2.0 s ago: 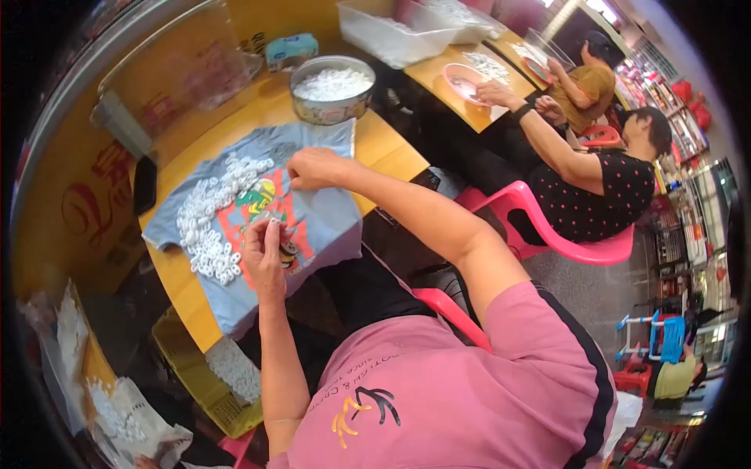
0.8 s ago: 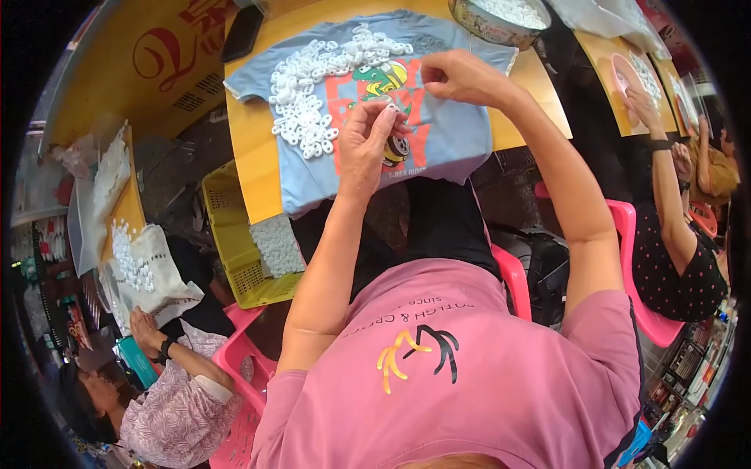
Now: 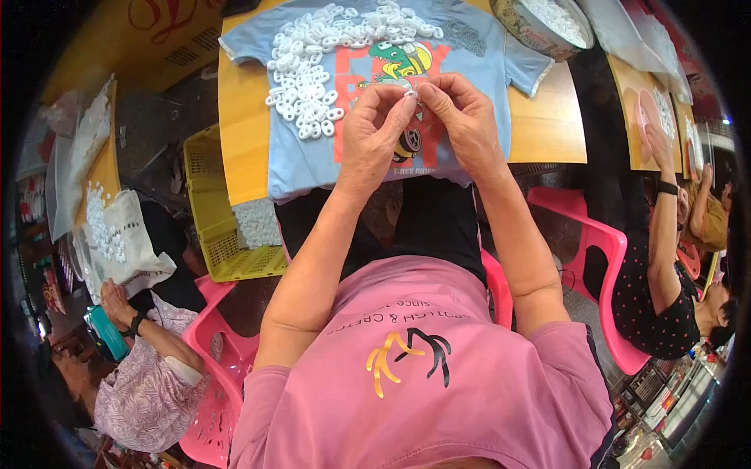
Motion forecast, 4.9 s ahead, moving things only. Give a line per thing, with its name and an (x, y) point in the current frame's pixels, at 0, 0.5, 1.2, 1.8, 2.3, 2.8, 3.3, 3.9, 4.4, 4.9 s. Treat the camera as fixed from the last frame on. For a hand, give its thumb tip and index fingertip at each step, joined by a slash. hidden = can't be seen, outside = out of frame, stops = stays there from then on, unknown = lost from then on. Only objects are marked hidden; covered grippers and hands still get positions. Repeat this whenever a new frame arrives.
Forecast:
white oval plastic shell: hidden hidden hidden hidden (433, 30) (415, 47) (411, 49) (426, 82) (420, 90) (428, 87)
right hand: (424, 89)/(418, 88) (419, 89)/(416, 90) (431, 98)/(435, 88) (425, 106)/(434, 102) (439, 33)/(439, 24) (433, 48)/(434, 45) (420, 51)/(420, 43) (440, 84)/(428, 75) (436, 95)/(422, 84) (441, 94)/(426, 79)

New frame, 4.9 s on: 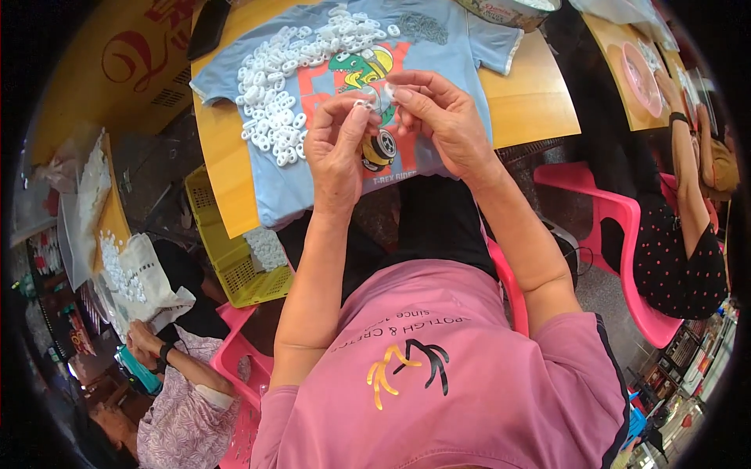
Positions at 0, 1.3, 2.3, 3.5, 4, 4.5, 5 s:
small white plastic insert: (361, 103) (372, 103) (368, 99) (385, 111) (349, 175) (315, 171) (224, 244)
white oval plastic shell: (390, 90) (382, 95) (372, 92) (390, 101) (351, 166) (315, 167) (224, 242)
left hand: (360, 109)/(361, 104) (371, 109)/(372, 104) (369, 105)/(367, 104) (380, 114)/(382, 87) (355, 198)/(388, 140) (311, 178)/(334, 136) (219, 248)/(207, 242)
right hand: (403, 94)/(387, 82) (394, 95)/(383, 82) (383, 96)/(372, 80) (410, 99)/(401, 60) (374, 168)/(374, 67) (355, 164)/(349, 87) (411, 30)/(414, 25)

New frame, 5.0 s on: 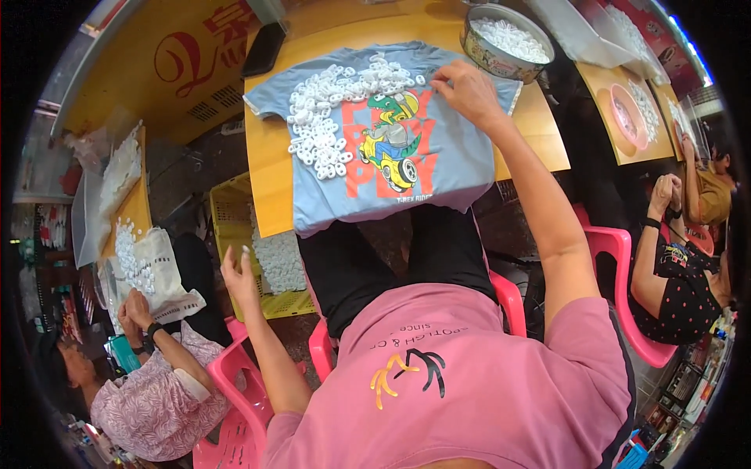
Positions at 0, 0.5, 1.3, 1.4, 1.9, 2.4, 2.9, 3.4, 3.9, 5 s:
small white plastic insert: hidden hidden hidden hidden hidden hidden hidden hidden (396, 100) (414, 129)
left hand: (241, 253)/(229, 245) (288, 207)/(281, 190) (428, 109)/(431, 108) (437, 110)/(439, 110) (448, 116)/(443, 115) (453, 113)/(449, 117) (439, 116)/(433, 117) (380, 99)/(375, 95) (391, 99)/(394, 99) (409, 133)/(409, 129)
right hand: (436, 81)/(438, 77) (438, 93)/(441, 87) (439, 108)/(433, 105) (447, 111)/(442, 106) (455, 113)/(446, 107) (461, 111)/(453, 107) (468, 109)/(458, 102) (464, 113)/(456, 111) (448, 117)/(442, 113) (426, 134)/(417, 134)

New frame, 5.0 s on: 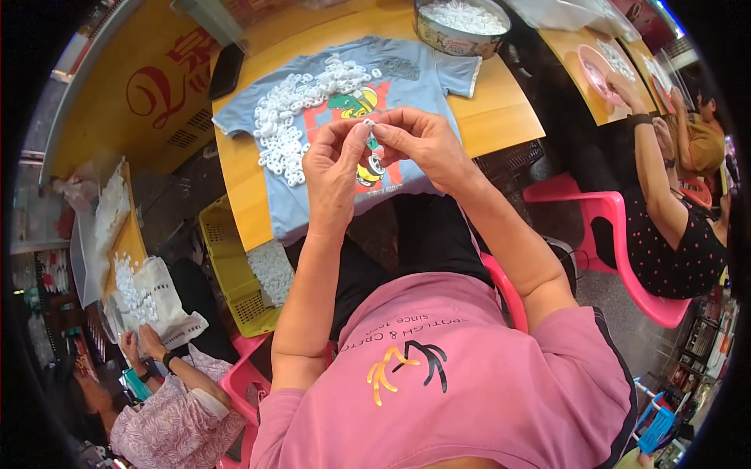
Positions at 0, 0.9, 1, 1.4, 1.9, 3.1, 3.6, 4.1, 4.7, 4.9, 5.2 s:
small white plastic insert: (368, 123) (377, 130) (375, 131) (374, 135) (376, 139) (359, 145) (344, 145) (350, 137) (364, 144) stops
white oval plastic shell: (377, 73) (377, 73) (377, 73) (377, 73) (377, 73) (377, 73) (377, 74) (378, 95) (375, 120) (378, 119) (380, 127)
left hand: (363, 128)/(364, 124) (371, 137)/(370, 134) (372, 137)/(371, 133) (370, 139)/(370, 139) (376, 144)/(373, 145) (358, 151)/(360, 151) (342, 149)/(343, 149) (349, 141)/(350, 138) (365, 152)/(361, 142) stops
right hand: (380, 125)/(374, 127) (393, 123)/(382, 115) (394, 122)/(383, 115) (392, 126)/(384, 128) (383, 136)/(386, 138) (385, 111)/(384, 107) (384, 76)/(380, 67) (386, 93)/(378, 89) (386, 121)/(372, 117) (390, 121)/(376, 115) (389, 134)/(377, 114)

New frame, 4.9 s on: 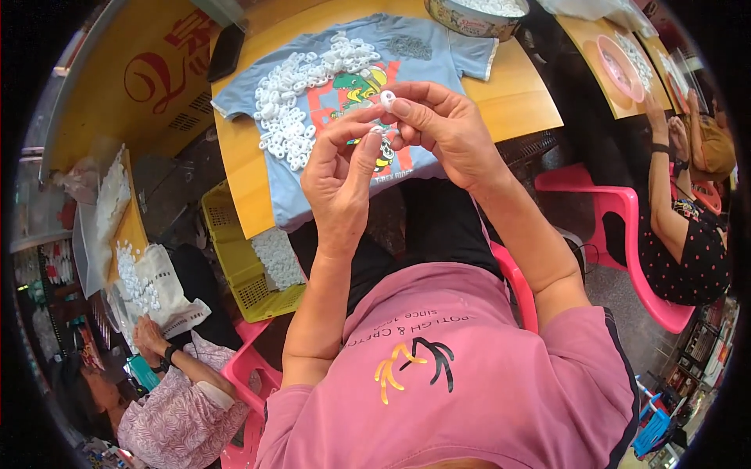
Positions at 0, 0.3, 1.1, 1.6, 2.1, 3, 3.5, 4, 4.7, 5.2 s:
small white plastic insert: (377, 130) (373, 133) (371, 124) (368, 121) (370, 122) (369, 122) (363, 135) (322, 185) (220, 235) hidden
white oval plastic shell: (387, 100) (389, 108) (393, 108) (388, 110) (385, 107) (375, 116) (367, 128) (322, 180) (220, 234) hidden
left hand: (375, 139)/(371, 126) (370, 140)/(367, 128) (368, 132)/(368, 126) (366, 125)/(364, 126) (369, 125)/(365, 127) (366, 126)/(368, 128) (350, 144)/(357, 133) (314, 197)/(358, 170) (225, 238)/(224, 207) (244, 255)/(226, 247)
right hand: (400, 102)/(384, 95) (398, 117)/(385, 94) (408, 113)/(390, 99) (406, 110)/(388, 102) (399, 114)/(388, 102) (386, 125)/(381, 109) (382, 132)/(369, 116) (339, 183)/(334, 123) (377, 109)/(368, 97) (415, 79)/(415, 76)

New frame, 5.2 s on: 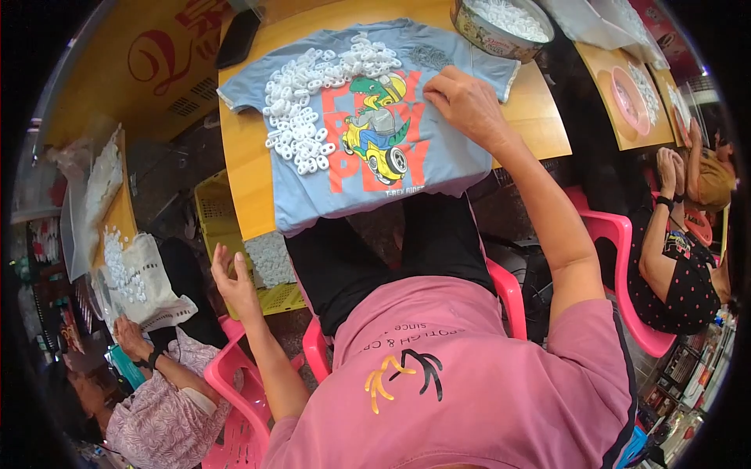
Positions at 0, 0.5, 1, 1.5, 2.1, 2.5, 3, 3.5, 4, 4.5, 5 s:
small white plastic insert: hidden hidden hidden (387, 78) (381, 82) (372, 145) (360, 168) (359, 164) (367, 151) stops
tiny metal spring: hidden hidden hidden hidden hidden hidden hidden hidden (395, 136) (384, 151) (381, 150)
left hand: (237, 255)/(218, 244) (302, 203)/(290, 182) (344, 190)/(341, 167) (352, 169)/(352, 150) (359, 141)/(362, 126) (370, 150)/(369, 141) (355, 173)/(357, 166) (353, 170)/(356, 163) (365, 157)/(367, 151) (374, 160)/(372, 155) (374, 158)/(372, 156)
right hand: (434, 92)/(434, 89) (414, 67)/(417, 64) (394, 73)/(395, 65) (393, 71)/(394, 66) (385, 82)/(389, 83) (383, 148)/(382, 149) (443, 118)/(446, 112) (441, 107)/(444, 103) (401, 134)/(388, 130) (395, 138)/(383, 141) (389, 143)/(384, 138)

